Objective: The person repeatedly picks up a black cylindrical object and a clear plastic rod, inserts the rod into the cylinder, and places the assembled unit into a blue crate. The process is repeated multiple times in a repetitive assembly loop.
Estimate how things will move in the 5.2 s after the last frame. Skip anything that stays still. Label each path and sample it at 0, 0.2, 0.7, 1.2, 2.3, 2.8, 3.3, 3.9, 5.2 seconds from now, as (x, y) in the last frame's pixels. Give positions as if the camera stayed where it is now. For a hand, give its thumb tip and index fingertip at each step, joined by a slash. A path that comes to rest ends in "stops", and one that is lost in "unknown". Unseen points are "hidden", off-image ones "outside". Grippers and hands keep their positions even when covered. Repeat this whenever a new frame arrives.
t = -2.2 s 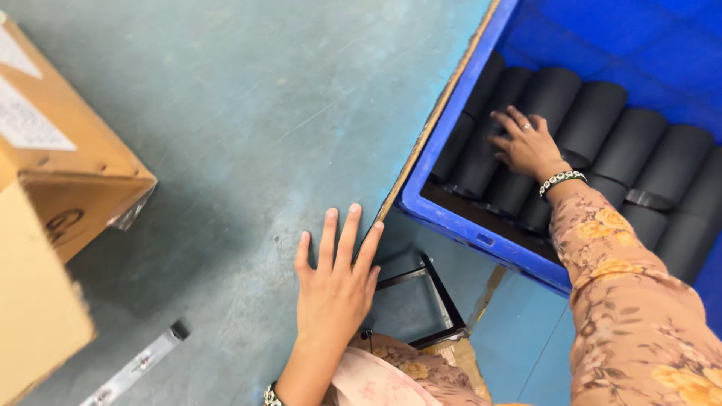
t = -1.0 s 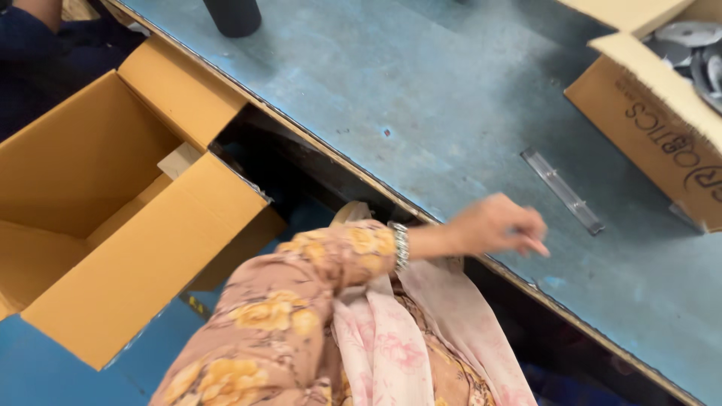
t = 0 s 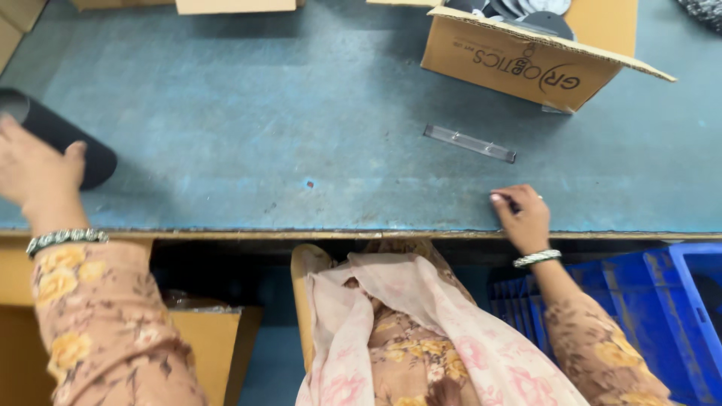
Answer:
black cylindrical housing: (62, 141) (50, 157) (329, 166) (409, 165) (345, 166) stops
round dark cap with holes: hidden hidden (332, 152) (439, 156) (349, 135) stops
left hand: (81, 143)/(6, 127) (81, 164)/(45, 168) (280, 165)/(299, 150) (358, 179)/(336, 175) (384, 212)/(351, 166) (319, 294)/(300, 275) (343, 301)/(338, 292) (186, 289)/(181, 281) (240, 276)/(227, 256)
right hand: (502, 197)/(504, 193) (485, 186)/(489, 181) (475, 195)/(489, 160) (425, 206)/(442, 127) (442, 196)/(446, 184) (420, 204)/(424, 207) (405, 201)/(411, 208) stops

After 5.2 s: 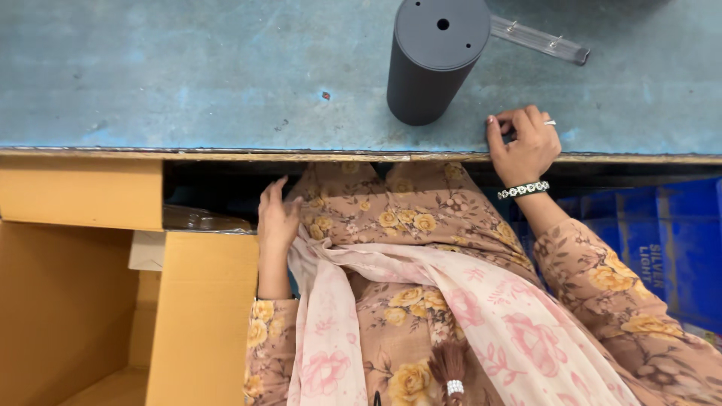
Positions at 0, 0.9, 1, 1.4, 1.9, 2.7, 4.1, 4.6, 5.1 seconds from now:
black cylindrical housing: (431, 68) (424, 71) (429, 66) (429, 88) (425, 93) (431, 86) (433, 81) (442, 84) (440, 89)
round dark cap with holes: (443, 25) (428, 30) (434, 26) (434, 51) (434, 58) (442, 56) (446, 49) (455, 58) hidden
clear plastic rod with two pins: (534, 38) (534, 38) (534, 38) (534, 38) (529, 35) (431, 36) (437, 32) (447, 41) (445, 34)
left hand: (299, 204)/(285, 183) (440, 123)/(375, 42) (442, 118)/(384, 40) (441, 134)/(377, 56) (433, 137)/(387, 64) (438, 133)/(394, 57) (444, 134)/(385, 50) (462, 126)/(404, 55) (459, 126)/(399, 57)
right hand: (491, 118)/(499, 127) (508, 120)/(508, 128) (510, 119)/(510, 127) (522, 107)/(515, 112) (534, 43)/(535, 30) (451, 43)/(435, 10) (451, 58)/(442, 5) (465, 63)/(444, 25) (405, 54)/(410, 8)

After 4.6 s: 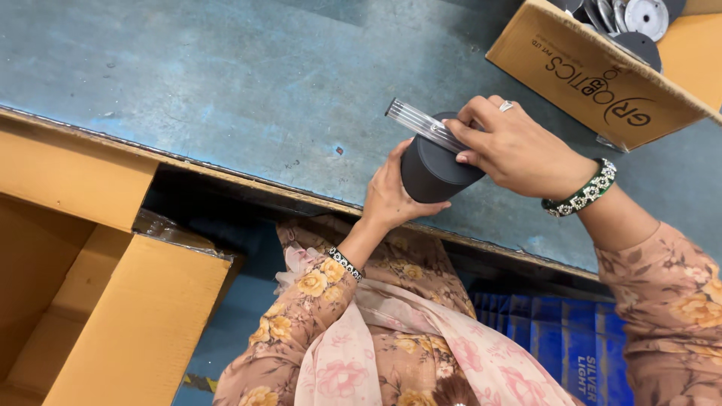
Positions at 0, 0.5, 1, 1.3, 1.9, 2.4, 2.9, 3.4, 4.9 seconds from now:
left hand: (447, 205)/(409, 136) (445, 205)/(405, 137) (444, 208)/(404, 139) (443, 204)/(409, 154) (439, 203)/(400, 136) (440, 202)/(405, 142) (438, 200)/(401, 139) (437, 202)/(405, 140) (436, 204)/(407, 130)
right hand: (460, 159)/(448, 126) (413, 140)/(424, 107) (413, 147)/(416, 117) (414, 162)/(405, 135) (472, 150)/(435, 123) (478, 144)/(428, 131) (421, 154)/(405, 126) (423, 158)/(405, 139) (435, 194)/(453, 194)

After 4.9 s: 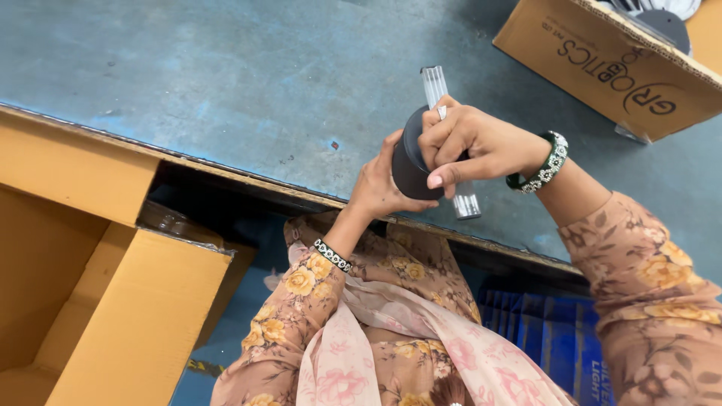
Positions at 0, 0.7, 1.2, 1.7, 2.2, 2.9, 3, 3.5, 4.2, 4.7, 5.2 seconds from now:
black cylindrical housing: (426, 161) (434, 162) (438, 163) (437, 166) (443, 167) (440, 163) (441, 162) (445, 161) (430, 157) (439, 161) (431, 160)
round dark cap with holes: (438, 141) (446, 143) (448, 145) (453, 148) (454, 148) (452, 145) (453, 144) (456, 141) (441, 137) (452, 143) (441, 140)
right hand: (431, 193)/(449, 192) (454, 168)/(450, 115) (472, 166)/(446, 122) (438, 147)/(443, 112) (469, 156)/(420, 146) (471, 163)/(434, 146) (471, 161)/(438, 147) (448, 156)/(524, 79) (424, 168)/(461, 77) (477, 156)/(415, 129) (454, 154)/(422, 130)

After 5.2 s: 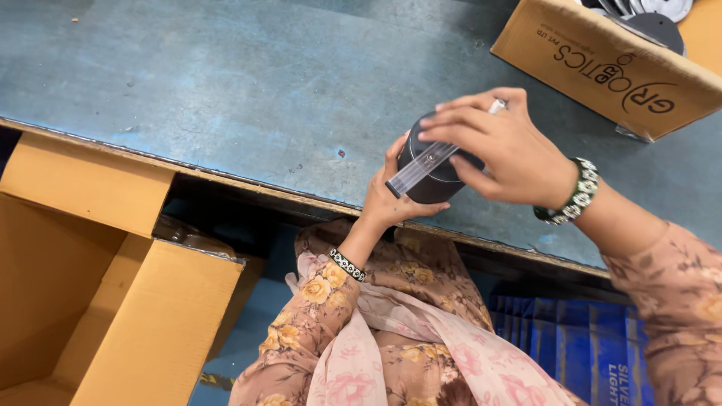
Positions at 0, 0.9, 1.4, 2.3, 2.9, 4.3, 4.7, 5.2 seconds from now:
black cylindrical housing: (438, 167) (433, 163) (441, 165) (447, 171) (464, 175) (469, 174) stops
round dark cap with holes: (446, 148) (445, 144) (451, 146) (452, 151) (470, 154) (481, 158) (481, 159) (479, 152)
clear plastic rod with two pins: (447, 148) (453, 142) (454, 140) (554, 88) (509, 133) (500, 145) (494, 150) (579, 96)
left hand: (447, 206)/(405, 131) (447, 204)/(408, 130) (448, 208)/(408, 133) (457, 216)/(411, 143) (474, 219)/(428, 151) stops
right hand: (459, 161)/(425, 139) (432, 159)/(442, 114) (479, 146)/(442, 137) (555, 119)/(557, 86) (510, 132)/(499, 107) (494, 162)/(463, 160) (490, 170)/(491, 123) (570, 118)/(576, 78)

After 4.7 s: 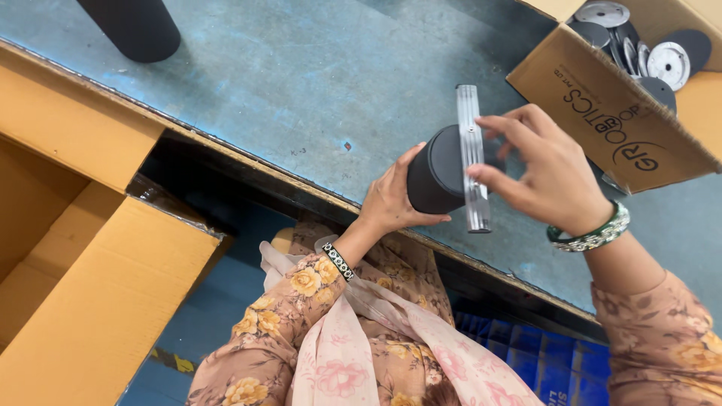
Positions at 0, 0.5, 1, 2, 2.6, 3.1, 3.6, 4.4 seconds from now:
black cylindrical housing: (446, 175) (446, 173) (438, 173) (438, 173) (439, 174) (471, 203) (699, 321) outside
round dark cap with holes: (463, 161) (459, 157) (457, 151) (638, 60) hidden hidden hidden hidden
clear plastic rod with two pins: (473, 158) (558, 121) (495, 135) (503, 165) stops
left hand: (446, 221)/(418, 142) (446, 218)/(414, 142) (446, 213)/(413, 142) (442, 215)/(411, 145) (444, 216)/(414, 146) (462, 218)/(472, 164) (674, 292)/outside (626, 331)/(680, 346)
right hand: (470, 173)/(478, 127) (549, 138)/(561, 101) (479, 158)/(492, 144) (673, 41)/(677, 32) (616, 53)/(630, 29) (541, 230)/(491, 217) (689, 392)/(692, 338) outside

